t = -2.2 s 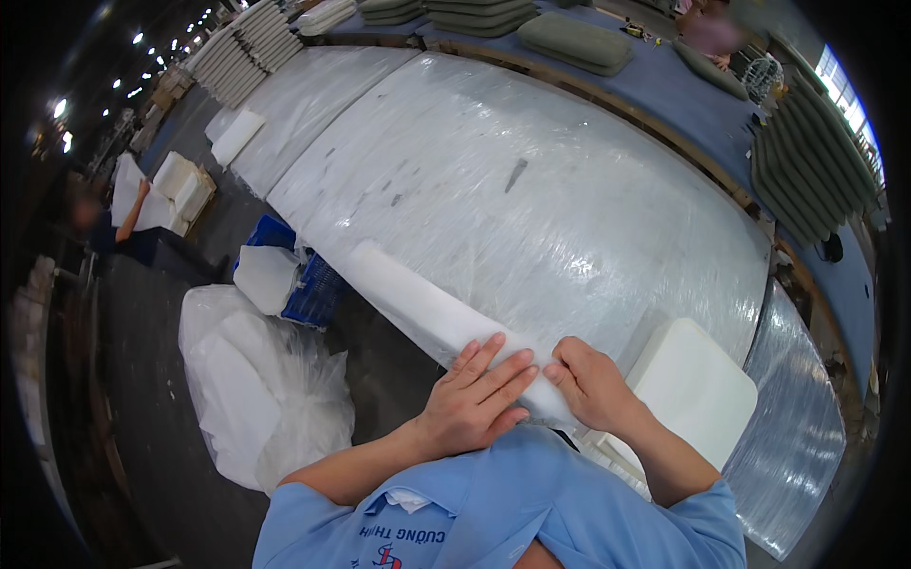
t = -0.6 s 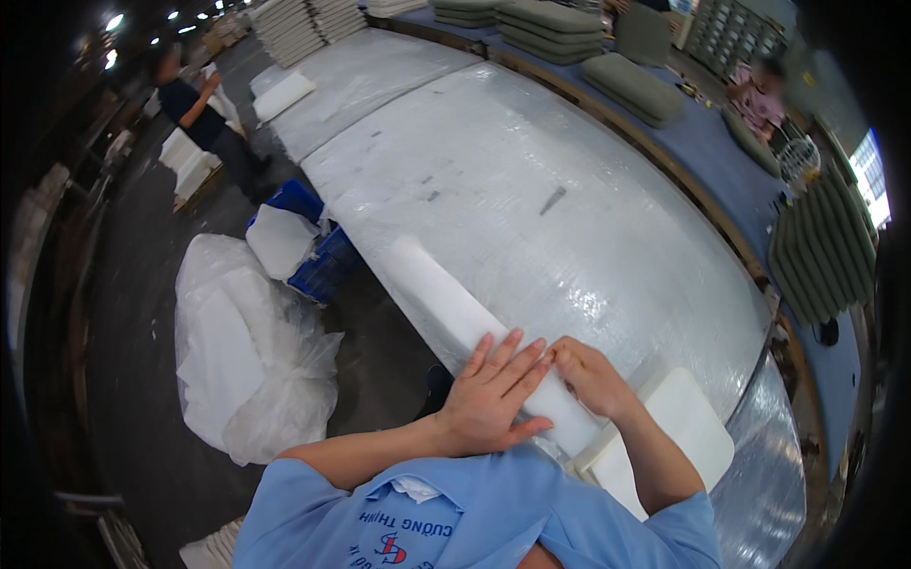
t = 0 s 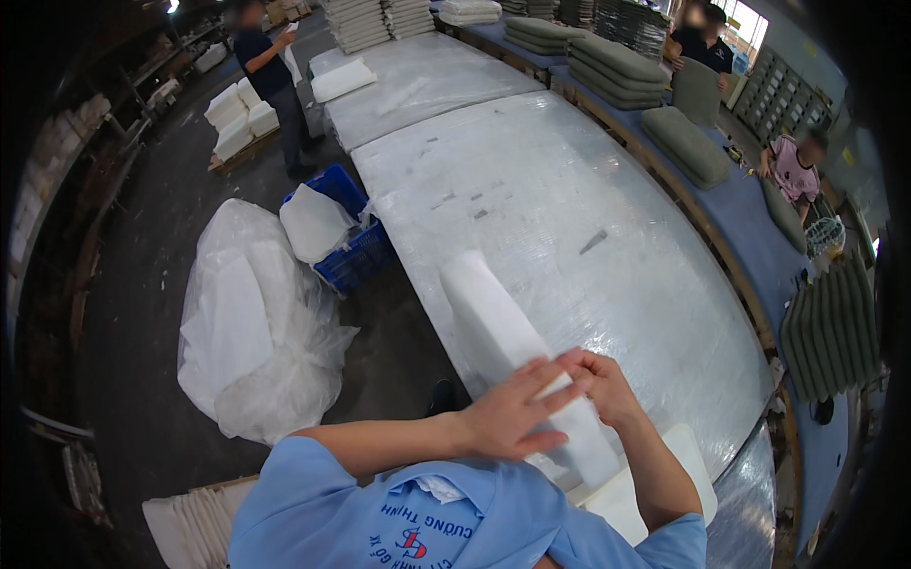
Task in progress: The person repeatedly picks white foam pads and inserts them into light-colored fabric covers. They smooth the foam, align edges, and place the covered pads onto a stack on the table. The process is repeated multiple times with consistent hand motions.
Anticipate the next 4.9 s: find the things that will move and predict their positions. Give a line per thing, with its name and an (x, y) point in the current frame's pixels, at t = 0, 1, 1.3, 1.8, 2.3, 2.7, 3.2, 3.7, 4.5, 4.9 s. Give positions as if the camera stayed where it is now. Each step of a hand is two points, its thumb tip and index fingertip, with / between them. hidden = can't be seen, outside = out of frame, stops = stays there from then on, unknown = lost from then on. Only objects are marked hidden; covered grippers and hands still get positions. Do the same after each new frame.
white foam pad wrapped in batting: (524, 367) (509, 354) (518, 362) (514, 362) (518, 379) (515, 374) (511, 385) (515, 381) (525, 390) (514, 387)
left hand: (560, 435)/(582, 375) (487, 282)/(496, 285) (496, 276)/(495, 288) (475, 319)/(459, 264) (476, 318)/(472, 264) (475, 320)/(449, 241) (470, 325)/(461, 262) (469, 288)/(479, 261) (472, 281)/(479, 289) (480, 272)/(496, 290)
right hand: (567, 365)/(561, 371) (487, 286)/(507, 307) (481, 278)/(497, 311) (476, 279)/(475, 319) (480, 277)/(479, 306) (456, 272)/(454, 297) (491, 309)/(488, 322) (476, 302)/(481, 325) (587, 353)/(581, 368) (556, 410)/(560, 426)

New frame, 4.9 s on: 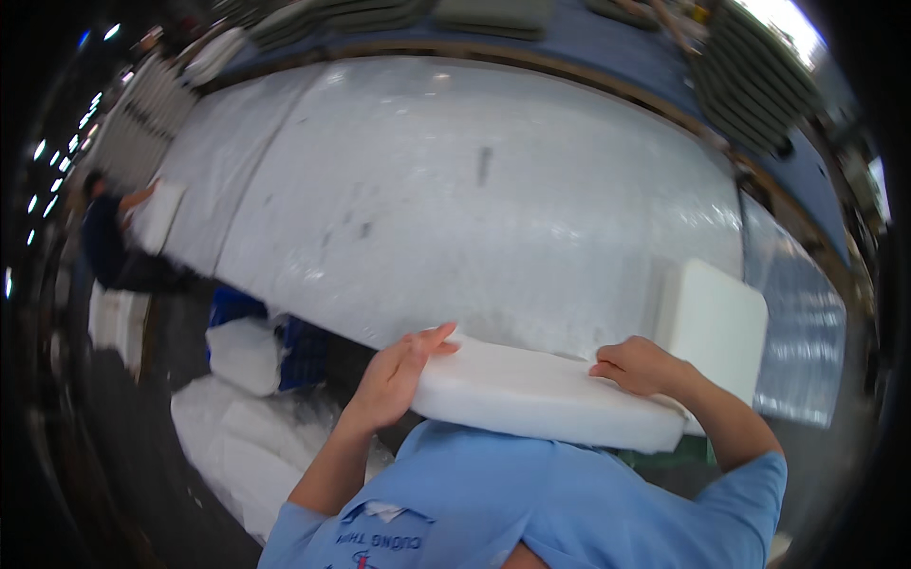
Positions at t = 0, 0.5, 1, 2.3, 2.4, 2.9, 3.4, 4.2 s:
white foam pad wrapped in batting: (541, 394) (536, 375) (471, 310) (544, 303) (555, 308) (561, 329) (533, 322) (524, 311)
left hand: (421, 339)/(446, 327) (430, 373)/(457, 367) (434, 306)/(466, 288) (571, 377)/(573, 348) (571, 376)/(578, 349) (573, 403)/(585, 362) (554, 413)/(567, 368) (550, 413)/(535, 365)
right hand: (588, 369)/(600, 373) (447, 320)/(463, 332) (478, 265)/(475, 289) (585, 364)/(573, 362) (592, 409)/(584, 386) (574, 402)/(565, 396) (546, 383)/(543, 392) (543, 355)/(535, 361)

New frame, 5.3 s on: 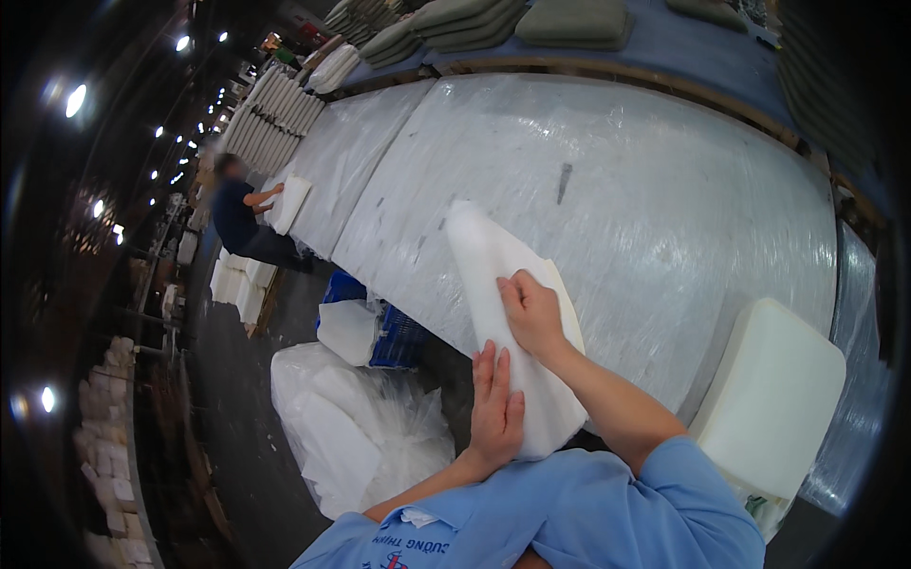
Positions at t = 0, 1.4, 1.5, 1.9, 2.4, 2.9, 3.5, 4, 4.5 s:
white foam pad wrapped in batting: (515, 324) (499, 335) (503, 327) (537, 325) (522, 292) (527, 305) (529, 306) (531, 306) (522, 317)
left hand: (517, 396)/(505, 353) (513, 391)/(500, 351) (519, 392)/(505, 349) (488, 317)/(508, 311) (506, 308)/(505, 283) (554, 402)/(555, 371) (545, 377)/(577, 364) (579, 356)/(580, 345) (556, 426)/(572, 410)
right hand: (503, 281)/(514, 299) (537, 340)/(551, 354) (541, 388)/(550, 400) (565, 272)/(567, 292) (533, 249)/(520, 253) (576, 320)/(578, 339) (632, 384)/(633, 348) (586, 399)/(613, 394) (576, 377)/(596, 391)

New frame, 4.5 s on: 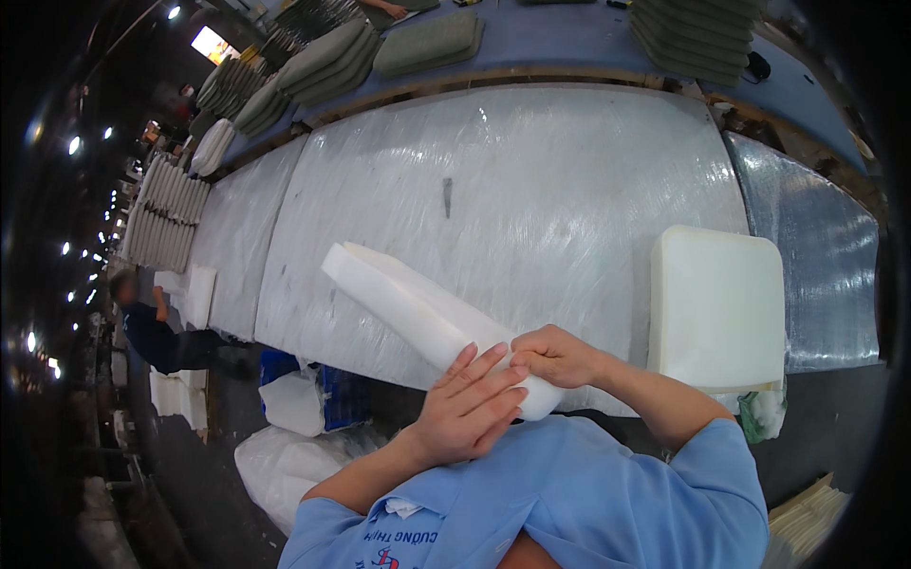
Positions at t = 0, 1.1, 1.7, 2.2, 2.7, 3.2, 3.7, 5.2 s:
left hand: (510, 410)/(518, 389) (522, 411)/(503, 365) (520, 414)/(490, 360) (533, 405)/(523, 353) (449, 360)/(462, 312) (456, 333)/(458, 325) (468, 323)/(466, 316) (410, 284)/(415, 268)
right hand: (510, 361)/(535, 367) (524, 397)/(523, 388) (506, 374)/(515, 375) (502, 347)/(509, 350) (542, 321)/(538, 331) (470, 359)/(500, 348) (477, 344)/(510, 349) (436, 306)/(467, 318)

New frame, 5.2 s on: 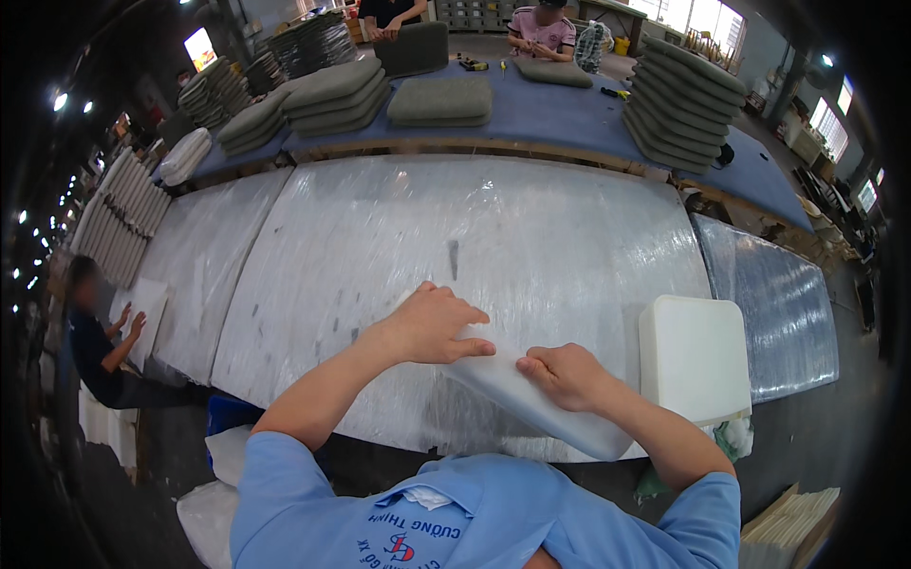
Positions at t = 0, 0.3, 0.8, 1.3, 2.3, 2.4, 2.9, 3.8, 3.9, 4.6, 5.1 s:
white foam pad wrapped in batting: (515, 384) (513, 379) (516, 385) (509, 390) (518, 391) (522, 392) (500, 386) (500, 395) (504, 398) (518, 400) (523, 388)
left hand: (488, 341)/(480, 326) (490, 333)/(464, 344) (481, 306)/(467, 321) (422, 263)/(435, 275) (441, 310)/(437, 317) (438, 311)/(435, 317) (508, 394)/(502, 347) (534, 419)/(540, 368) (542, 424)/(549, 373) (560, 445)/(573, 395) (578, 452)/(556, 404)
right hand: (518, 363)/(532, 376) (497, 357)/(523, 366) (486, 341)/(504, 359) (475, 332)/(485, 346) (462, 326)/(471, 346) (475, 335)/(483, 354) (516, 363)/(516, 367) (538, 386)/(536, 395) (547, 382)/(541, 389) (586, 402)/(581, 405) (558, 431)/(558, 435)

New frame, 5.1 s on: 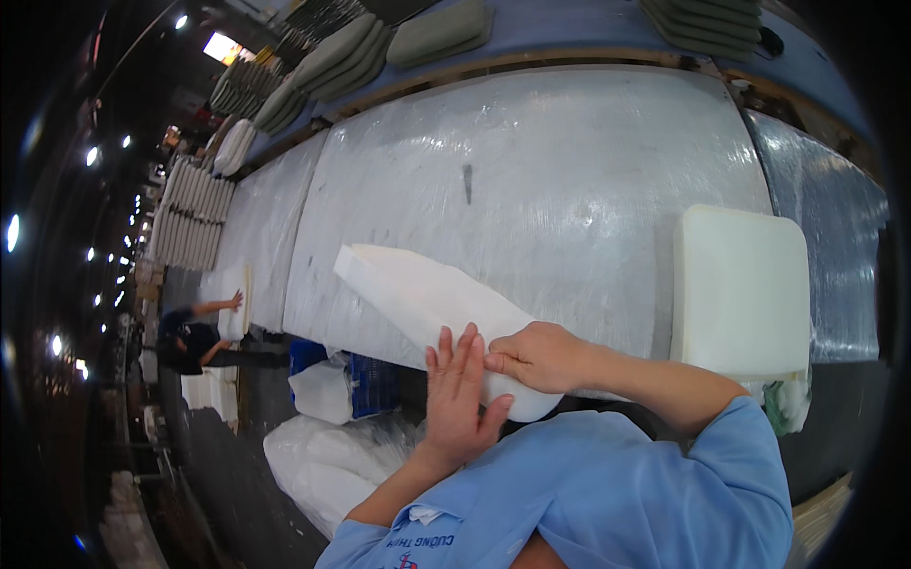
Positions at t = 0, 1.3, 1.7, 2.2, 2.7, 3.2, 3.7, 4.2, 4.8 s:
white foam pad wrapped in batting: (444, 316) (450, 354) (439, 327) (418, 324) (427, 313) (435, 307) (436, 302) (431, 314) (442, 306)
left hand: (505, 391)/(470, 335) (468, 399)/(477, 384) (466, 372)/(464, 353) (335, 347)/(338, 317) (368, 343)/(360, 317) (381, 325)/(360, 305) (390, 326)/(370, 305) (371, 317)/(353, 299) (385, 332)/(374, 308)
right hand: (487, 364)/(505, 368) (523, 340)/(521, 342) (482, 329)/(485, 330) (465, 332)/(462, 332) (409, 344)/(425, 339) (421, 294)/(439, 298) (433, 343)/(441, 335) (418, 308)/(434, 312) (445, 295)/(457, 293)

